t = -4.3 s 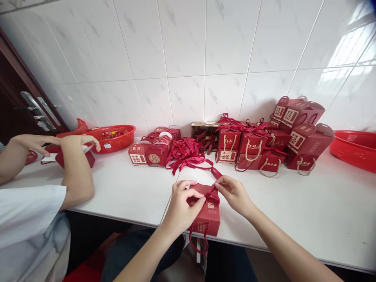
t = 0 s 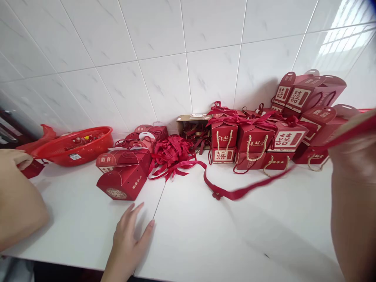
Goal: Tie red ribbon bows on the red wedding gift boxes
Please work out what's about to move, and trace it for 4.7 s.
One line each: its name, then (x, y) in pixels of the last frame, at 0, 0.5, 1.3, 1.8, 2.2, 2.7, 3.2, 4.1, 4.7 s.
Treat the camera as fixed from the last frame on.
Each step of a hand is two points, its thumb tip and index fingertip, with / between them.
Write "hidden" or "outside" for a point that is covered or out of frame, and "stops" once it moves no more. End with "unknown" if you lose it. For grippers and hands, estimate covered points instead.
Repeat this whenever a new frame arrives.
red wedding gift box: (123, 179) (123, 181) (195, 232) (197, 232) (199, 234) (199, 235) (200, 246) (192, 245) (194, 257)
red satin ribbon: hidden hidden (287, 238) (286, 240) (286, 242) (287, 247) (253, 231) (224, 257) (219, 253)
left hand: (150, 221)/(144, 206) (134, 186)/(107, 183) (179, 224)/(188, 209) (193, 221)/(198, 208) (195, 220)/(200, 208) (192, 220)/(195, 220) (187, 205)/(187, 209) (163, 208)/(167, 203) (163, 215)/(169, 210)

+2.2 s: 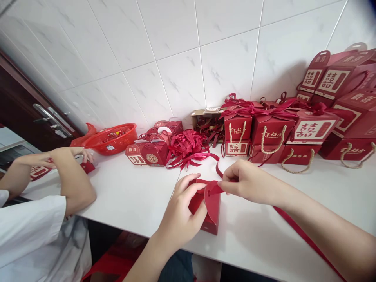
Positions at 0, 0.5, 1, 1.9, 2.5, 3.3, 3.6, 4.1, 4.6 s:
red wedding gift box: (206, 207) (206, 207) (206, 214) (201, 216) (202, 225) (205, 218) (205, 218) (205, 214) (209, 210)
red satin ribbon: (291, 224) (292, 228) (258, 212) (225, 223) (225, 228) (218, 203) (214, 196) (214, 196) (216, 200)
left hand: (204, 199)/(209, 189) (202, 198)/(204, 198) (197, 184)/(197, 188) (177, 186)/(181, 183) (177, 191)/(182, 189) (173, 198)/(172, 207) (168, 193)/(168, 190) (178, 184)/(171, 202) (185, 197)/(170, 207)
right hand: (225, 186)/(241, 188) (220, 192)/(237, 196) (203, 182)/(204, 184) (200, 168)/(200, 177) (189, 190)/(196, 199) (211, 171)/(210, 173) (225, 199)/(227, 193) (229, 187)/(249, 206) (237, 194)/(258, 207)

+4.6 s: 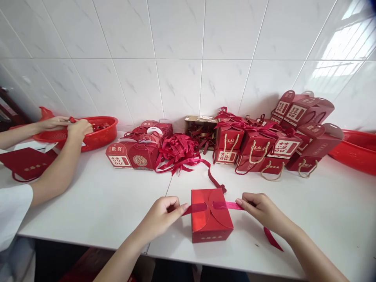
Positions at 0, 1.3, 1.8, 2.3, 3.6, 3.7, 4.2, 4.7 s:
red wedding gift box: (210, 215) (213, 216) (217, 230) (215, 249) (207, 237) (207, 237) (207, 237) (206, 228)
red satin ribbon: (216, 205) (210, 201) (217, 206) (217, 215) (210, 167) (211, 178) (210, 206) (207, 206)
left hand: (188, 203)/(171, 214) (162, 195)/(162, 197) (173, 159)/(172, 159) (210, 138)/(213, 140) (193, 164)/(188, 139) (176, 172)/(168, 146) (163, 211)/(160, 203) (196, 208)/(189, 207)
right hand: (236, 198)/(252, 210) (258, 191)/(255, 185) (266, 158)/(261, 154) (244, 138)/(240, 152) (234, 166)/(218, 156) (253, 166)/(242, 156) (261, 196)/(257, 184) (222, 199)/(218, 188)

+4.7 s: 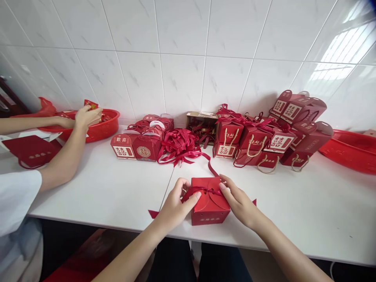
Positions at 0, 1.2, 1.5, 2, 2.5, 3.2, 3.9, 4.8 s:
red wedding gift box: (209, 201) (209, 184) (204, 202) (204, 205) (204, 204) (201, 206) (194, 211) (197, 212)
red satin ribbon: (207, 190) (210, 176) (208, 179) (208, 187) (207, 189) (199, 200) (194, 201) (198, 198)
left hand: (198, 191)/(191, 191) (191, 176)/(199, 177) (203, 175)/(207, 177) (202, 190)/(210, 185) (202, 190)/(211, 198) (184, 197)/(182, 204) (181, 182)/(179, 191) (184, 200)/(180, 194)
right hand: (221, 183)/(217, 176) (238, 174)/(232, 172) (220, 172)/(219, 180) (209, 188)/(211, 194) (211, 197)/(215, 198) (225, 204)/(230, 204) (222, 219)/(229, 225) (210, 196)/(208, 190)

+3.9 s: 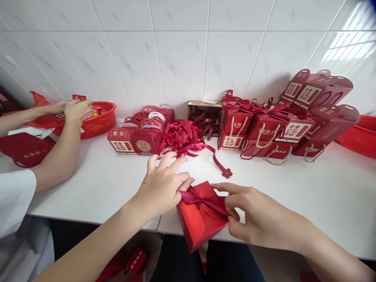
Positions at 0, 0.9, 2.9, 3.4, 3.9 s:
red wedding gift box: (203, 215) (207, 212) (271, 43) (230, 88) (233, 89)
red satin ribbon: (201, 201) (206, 198) (289, 5) (228, 77) (235, 77)
left hand: (185, 179)/(183, 189) (190, 201)/(185, 193) unknown
right hand: (235, 221)/(244, 228) (220, 197)/(217, 189) (278, 45)/(288, 17) (232, 88)/(231, 77) (234, 129)/(224, 114)

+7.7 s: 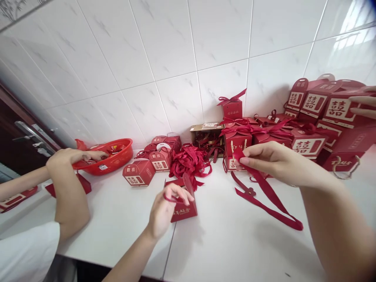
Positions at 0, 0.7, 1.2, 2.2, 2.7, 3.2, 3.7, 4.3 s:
red wedding gift box: (182, 201) (198, 213) (200, 210) (200, 207) (200, 208) (208, 210) (211, 210) (213, 217)
red satin ribbon: (282, 208) (251, 218) (252, 230) (249, 230) (240, 220) (230, 208) (238, 230) (244, 234)
left hand: (171, 190)/(184, 203) (193, 259)/(205, 256) (193, 207)/(196, 199) (194, 188)/(197, 188) (193, 208)/(182, 190) (202, 202)/(197, 190) (188, 197)/(199, 187) (191, 203)/(199, 192)
right hand: (240, 163)/(251, 174) (231, 160)/(235, 173) (220, 200)/(234, 204) (206, 188)/(204, 184) unknown

